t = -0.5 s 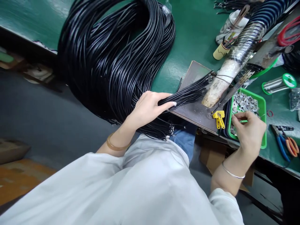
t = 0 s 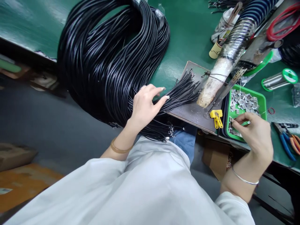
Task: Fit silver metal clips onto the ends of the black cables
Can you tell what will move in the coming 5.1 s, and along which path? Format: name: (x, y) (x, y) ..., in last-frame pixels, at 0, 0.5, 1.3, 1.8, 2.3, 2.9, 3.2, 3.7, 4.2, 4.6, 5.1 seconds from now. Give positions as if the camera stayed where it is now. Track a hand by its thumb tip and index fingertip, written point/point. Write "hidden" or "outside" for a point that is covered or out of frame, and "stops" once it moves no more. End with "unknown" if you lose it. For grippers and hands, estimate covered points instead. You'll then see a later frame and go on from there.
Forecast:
black cable: hidden hidden (185, 126) (191, 122) (193, 122) (193, 119) (192, 117) stops
silver metal clip: hidden hidden (253, 122) (209, 120) (207, 120) (207, 121) (207, 118) stops
thin solder wire: (240, 97) (241, 102) (237, 119) (214, 110) (211, 110) (219, 110) (219, 108) (221, 106) (222, 106) (217, 106) hidden
left hand: (167, 96)/(166, 92) (169, 117)/(174, 111) (204, 133)/(199, 135) (208, 126)/(200, 125) (205, 125)/(204, 126) (207, 124)/(202, 124) (208, 121)/(204, 122) (205, 116)/(204, 118) stops
right hand: (234, 122)/(237, 123) (237, 121)/(242, 122) (255, 124)/(260, 125) (211, 125)/(211, 125) (208, 125)/(207, 123) (210, 128)/(212, 128) (208, 126)/(210, 126) (207, 123)/(208, 122) (207, 123)/(208, 123) (206, 122)/(208, 121) (236, 130)/(243, 126)

